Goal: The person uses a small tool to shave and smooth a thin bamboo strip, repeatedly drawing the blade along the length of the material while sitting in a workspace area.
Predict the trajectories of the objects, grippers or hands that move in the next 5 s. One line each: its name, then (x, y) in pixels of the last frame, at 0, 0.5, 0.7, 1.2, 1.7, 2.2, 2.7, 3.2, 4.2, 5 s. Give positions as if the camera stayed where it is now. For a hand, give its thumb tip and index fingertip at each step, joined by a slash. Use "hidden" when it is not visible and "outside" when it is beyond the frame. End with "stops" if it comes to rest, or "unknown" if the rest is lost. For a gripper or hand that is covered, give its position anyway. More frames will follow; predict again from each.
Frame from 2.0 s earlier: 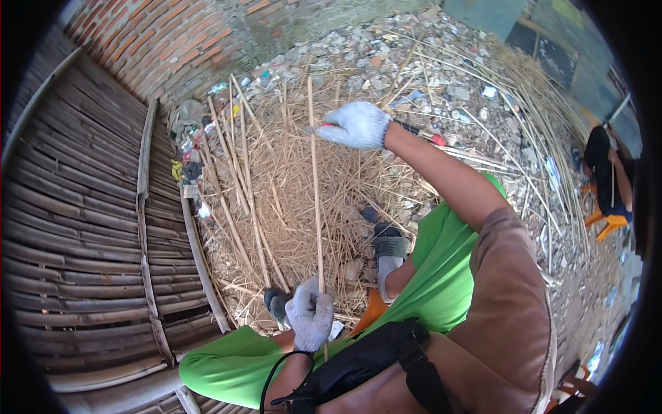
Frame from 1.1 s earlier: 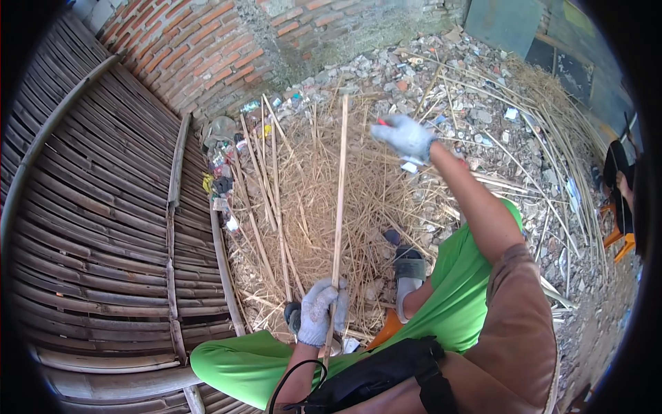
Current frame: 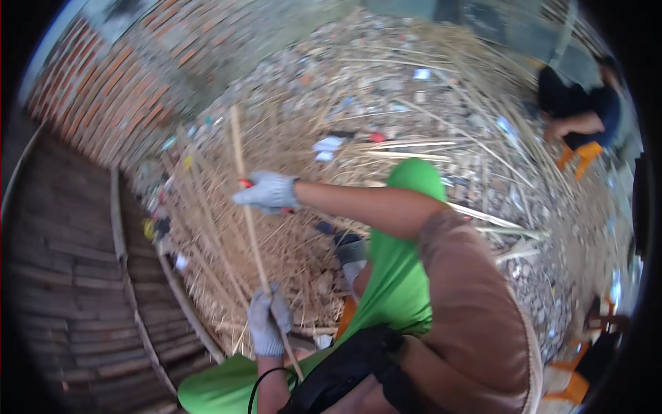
thin bamboo strip: (254, 243) (281, 242) (256, 241) (189, 244) (190, 249) (199, 263) (214, 257) (206, 278) (192, 286) (211, 278)
red utility knife: (257, 190) (281, 133) (249, 174) (173, 198) (171, 196) (277, 175) (254, 239) (253, 242) (248, 241) (261, 229)
left hand: (265, 294)/(276, 287) (282, 290)/(291, 282) (265, 283)/(269, 273) (197, 273)/(203, 263) (199, 282)/(204, 272) (217, 278)/(222, 275) (236, 258)/(230, 254) (226, 276)/(218, 271) (215, 289)/(208, 285) (224, 276)/(222, 269)
right hand: (235, 200)/(255, 201) (253, 121)/(263, 133) (228, 174)/(240, 182) (149, 206)/(165, 208) (146, 210)/(171, 212) (251, 186)/(258, 191) (247, 258)/(233, 254) (245, 259)/(234, 256) (248, 262)/(247, 268) (256, 249)/(260, 248)

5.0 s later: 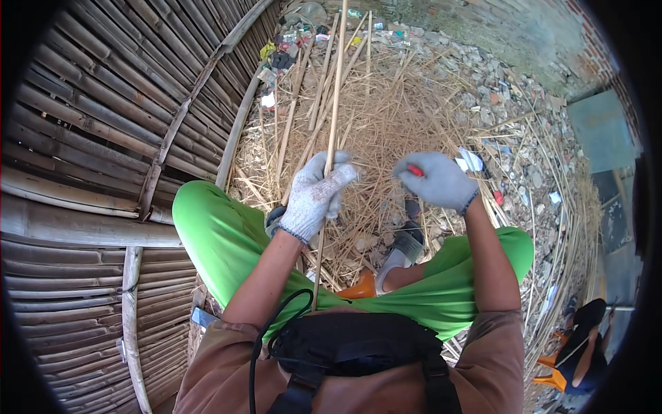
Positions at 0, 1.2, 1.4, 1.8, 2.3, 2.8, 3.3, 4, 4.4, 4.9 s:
thin bamboo strip: (330, 157) (357, 144) (362, 143) (361, 141) (381, 147) (418, 157) (383, 167) (376, 177) (379, 168) (403, 172)
red utility knife: (418, 173) (407, 148) (408, 143) (410, 145) (407, 146) (460, 127) (420, 148) (417, 152) (413, 152) (452, 130)
left hand: (349, 171)/(345, 160) (345, 184)/(353, 178) (352, 190)/(359, 185) (347, 188)/(360, 185) (359, 197)/(370, 201) (370, 220)/(378, 219) (361, 210)/(370, 213) (309, 179)/(318, 168) (363, 195)/(367, 187) (376, 212)/(380, 212)
right hand: (399, 182)/(395, 182) (395, 149)/(395, 141) (395, 141)/(394, 139) (395, 148)/(392, 142) (381, 130)/(379, 143) (454, 94)/(439, 102) (399, 122)/(399, 141) (394, 128)/(400, 147) (387, 130)/(393, 146) (439, 101)/(431, 113)

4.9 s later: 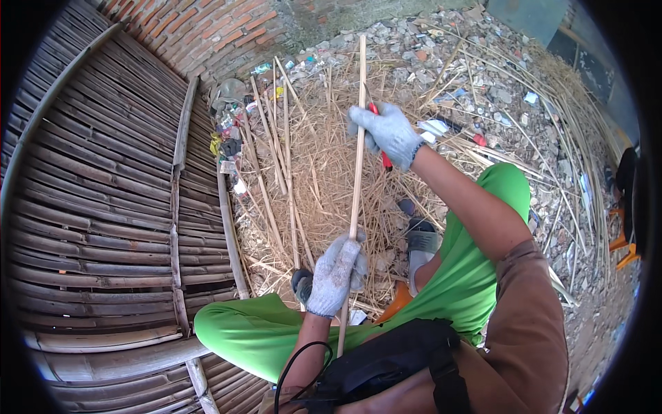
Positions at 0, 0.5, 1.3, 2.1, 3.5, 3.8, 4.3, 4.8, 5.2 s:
thin bamboo strip: (357, 195) (364, 196) (310, 199) (321, 212) (317, 208) (308, 215) (346, 201) (339, 219) (342, 209)
red utility knife: (379, 126) (390, 119) (340, 202) (342, 195) (337, 217) (334, 235) (363, 157) (354, 184) (361, 150)
left hand: (352, 244)/(361, 238) (281, 242)/(306, 215) (318, 234)/(321, 216) (319, 242)/(324, 228) (321, 238)/(323, 230) (308, 238)/(313, 228) (339, 253)/(351, 243) (293, 237)/(270, 219) (343, 247)/(345, 237)
right hand: (348, 111)/(352, 124) (368, 95)/(366, 109) (322, 222)/(326, 213) (317, 208)/(330, 211) (322, 229)/(338, 218) (319, 241)/(336, 233) (328, 143)/(335, 158) (324, 174)/(335, 187) (330, 132)/(339, 143)

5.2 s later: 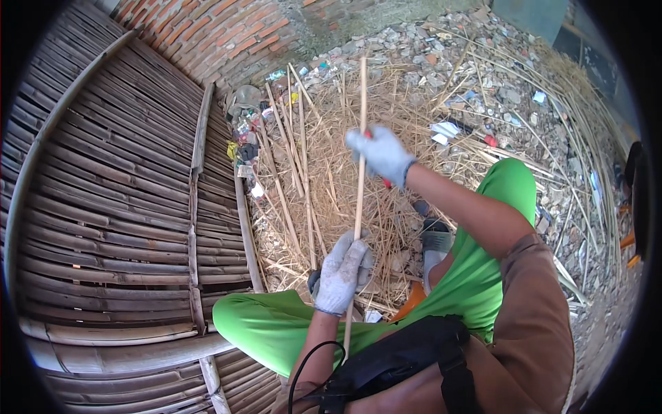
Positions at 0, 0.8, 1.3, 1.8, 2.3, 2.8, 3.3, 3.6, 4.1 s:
thin bamboo strip: (359, 207) (378, 209) (372, 213) (366, 223) (395, 211) (389, 216) (354, 237) (354, 229) (369, 229)
red utility knife: (375, 151) (398, 124) (391, 133) (383, 143) (416, 119) (398, 135) (354, 175) (361, 163) (376, 139)
left hand: (360, 243)/(362, 234) (329, 241)/(314, 212) (375, 282)/(357, 246) (208, 149)/(211, 141) (394, 251)/(388, 238) (383, 271)/(395, 267) (360, 230)/(364, 230) (353, 233)/(362, 235) (375, 250)/(371, 249)
right hand: (346, 134)/(355, 145) (380, 98)/(378, 114) (372, 110)/(375, 123) (363, 120)/(367, 136) (395, 97)/(397, 111) (374, 114)/(379, 120) (338, 170)/(354, 174) (335, 163)/(351, 171) (358, 133)/(367, 144)

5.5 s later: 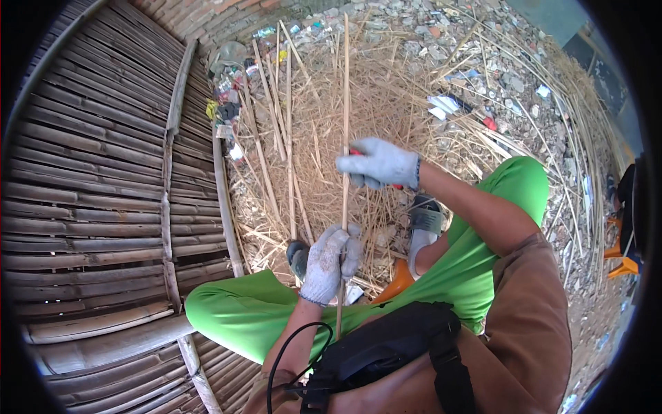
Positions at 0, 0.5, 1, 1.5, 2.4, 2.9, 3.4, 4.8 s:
thin bamboo strip: (345, 181) (342, 181) (320, 178) (328, 171) (346, 184) (343, 196) (347, 193) (351, 209)
red utility knife: (367, 162) (358, 168) (355, 169) (350, 166) (370, 137) (365, 169) (369, 152) (366, 147)
left hand: (343, 233)/(356, 231) (344, 229)/(351, 225) (330, 222)/(337, 216) (342, 230)/(335, 219) (338, 239)/(355, 233) (340, 231)/(350, 230) (343, 232)/(356, 236) (338, 226)/(311, 203)
right hand: (339, 160)/(351, 169) (337, 173)/(356, 175) (337, 177)/(348, 175) (330, 176)/(342, 173) (340, 121)/(346, 136) (333, 155)/(345, 167) (341, 137)/(353, 152) (344, 137)/(347, 138)

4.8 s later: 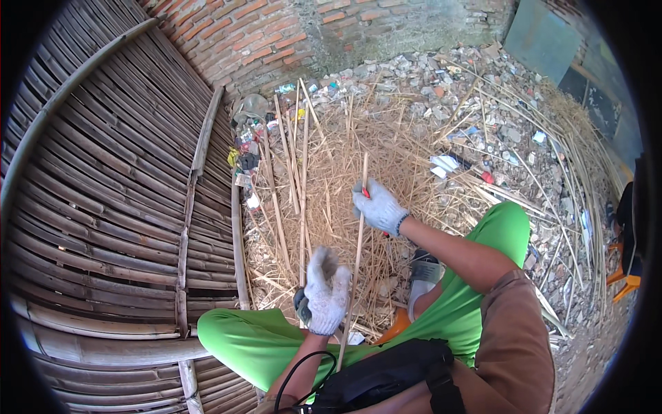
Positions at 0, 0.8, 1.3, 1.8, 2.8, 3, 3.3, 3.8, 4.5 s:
thin bamboo strip: (357, 259) (358, 253) (366, 254) (375, 254) (397, 253) (395, 243) (365, 241) (332, 238) (327, 234)
red utility knife: (372, 205) (367, 196) (376, 175) (394, 172) (409, 157) (413, 155) (386, 188) (369, 210) (340, 248)
left hand: (345, 272)/(322, 252) (361, 279)/(357, 272) (366, 282)/(370, 281) (375, 293)/(374, 283) (384, 308)/(382, 307) (386, 301)/(385, 306) (357, 282)/(365, 285) (333, 275)/(342, 273) (325, 275)/(337, 277)
right hand: (353, 196)/(356, 197) (351, 192)/(356, 195) (363, 171)/(366, 170) (384, 167)/(385, 170) (404, 149)/(406, 153) (407, 142)/(410, 149) (369, 167)/(370, 172) (348, 204)/(352, 197) (333, 253)/(339, 245)

